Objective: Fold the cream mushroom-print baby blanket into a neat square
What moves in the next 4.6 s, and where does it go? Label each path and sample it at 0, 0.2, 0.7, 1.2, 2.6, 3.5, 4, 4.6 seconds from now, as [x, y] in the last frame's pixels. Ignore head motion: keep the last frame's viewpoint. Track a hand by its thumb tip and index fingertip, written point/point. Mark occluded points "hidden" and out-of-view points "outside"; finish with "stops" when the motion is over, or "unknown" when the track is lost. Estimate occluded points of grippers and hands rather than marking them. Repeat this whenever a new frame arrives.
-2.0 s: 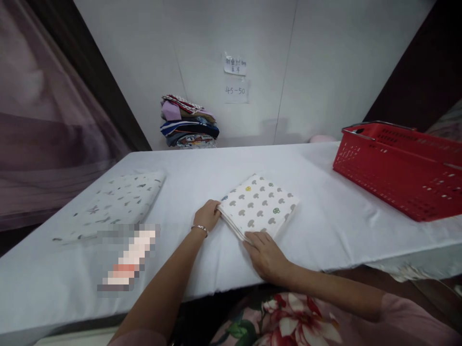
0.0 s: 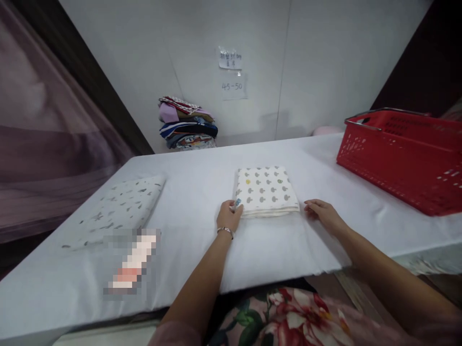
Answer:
left hand: [241, 206]/[235, 203] [241, 207]/[241, 202] [242, 208]/[244, 207] [244, 208]/[244, 206] [239, 206]/[237, 212] [255, 202]/[247, 191] [257, 181]/[248, 174] [255, 183]/[246, 176]
right hand: [306, 204]/[305, 205] [301, 203]/[304, 211] [294, 203]/[302, 208] [294, 204]/[301, 207] [289, 203]/[296, 208] [270, 198]/[271, 186] [271, 198]/[272, 187] [264, 176]/[268, 168]

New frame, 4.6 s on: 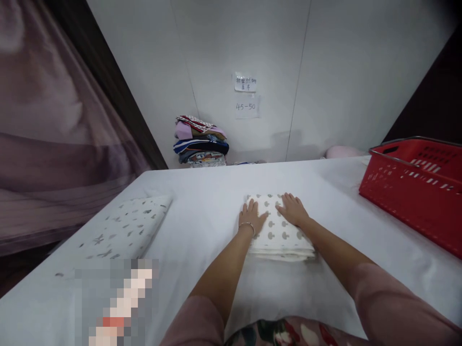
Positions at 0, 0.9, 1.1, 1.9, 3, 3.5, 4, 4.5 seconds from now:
cream mushroom-print baby blanket: [276, 225] [277, 225] [276, 226] [252, 219] stops
left hand: [266, 214]/[257, 203] [258, 209]/[248, 203] [257, 212]/[246, 210] [268, 234]/[263, 224] [283, 226]/[278, 228] [277, 221]/[275, 227] [279, 225]/[274, 227] [276, 224]/[272, 224]
right hand: [277, 205]/[281, 195] [300, 230]/[304, 217] [299, 237]/[304, 220] [287, 228]/[286, 219] [286, 234]/[286, 238] [285, 233]/[287, 238] [289, 230]/[288, 233] [282, 221]/[286, 225]

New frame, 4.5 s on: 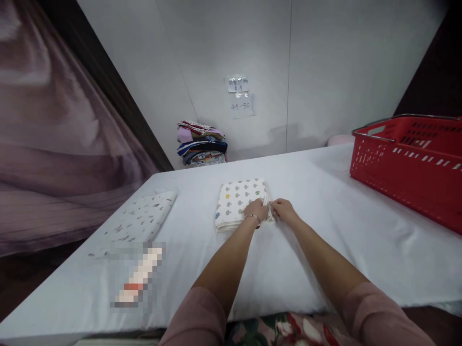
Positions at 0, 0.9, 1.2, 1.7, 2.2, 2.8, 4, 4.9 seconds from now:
left hand: [265, 207]/[263, 208] [269, 199]/[263, 203] [264, 203]/[262, 205] [265, 200]/[262, 204] [263, 202]/[261, 203] [262, 200]/[260, 199] [262, 202]/[263, 208] [222, 210]/[221, 210]

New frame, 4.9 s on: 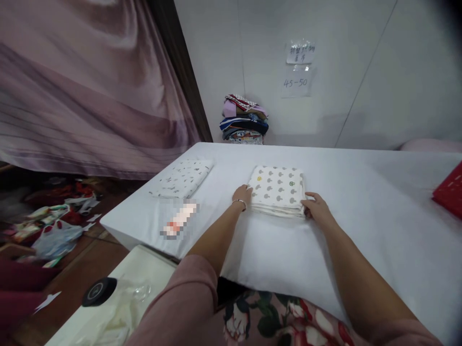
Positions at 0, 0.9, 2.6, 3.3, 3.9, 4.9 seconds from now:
left hand: [251, 188]/[249, 189] [254, 187]/[249, 184] [275, 193]/[273, 186] [266, 190]/[263, 182] [269, 178]/[264, 171] [259, 190]/[257, 181]
right hand: [301, 200]/[304, 194] [299, 203]/[305, 192] [298, 194]/[308, 187] [277, 181]/[284, 171] [282, 184]/[287, 177] [290, 200]/[292, 191]

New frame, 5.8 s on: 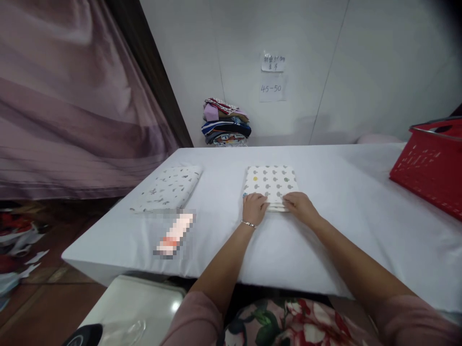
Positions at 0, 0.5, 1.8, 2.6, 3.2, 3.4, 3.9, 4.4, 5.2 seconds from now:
left hand: [268, 203]/[269, 200] [267, 201]/[269, 202] [269, 200]/[269, 203] [270, 204]/[270, 205] [270, 204]/[270, 205] [273, 208]/[271, 204] [271, 204]/[271, 205] [272, 205]/[271, 206] [275, 207]/[276, 208]

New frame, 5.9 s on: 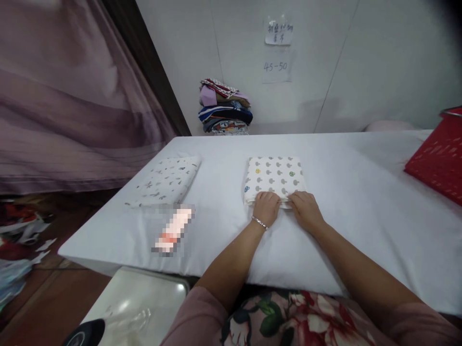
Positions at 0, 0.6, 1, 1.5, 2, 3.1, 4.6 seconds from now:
cream mushroom-print baby blanket: [275, 181] [275, 182] [275, 183] [274, 182] [274, 183] [274, 183] [296, 188]
left hand: [279, 202]/[280, 203] [250, 198]/[254, 195] [248, 202]/[254, 196] [247, 203]/[252, 197] [262, 200]/[263, 194] [261, 191]/[259, 181] [281, 208]/[283, 206]
right hand: [291, 202]/[286, 200] [290, 204]/[286, 201] [291, 206]/[286, 201] [298, 209]/[287, 202] [302, 212]/[289, 204] [273, 179]/[274, 170] [276, 191]/[274, 181]

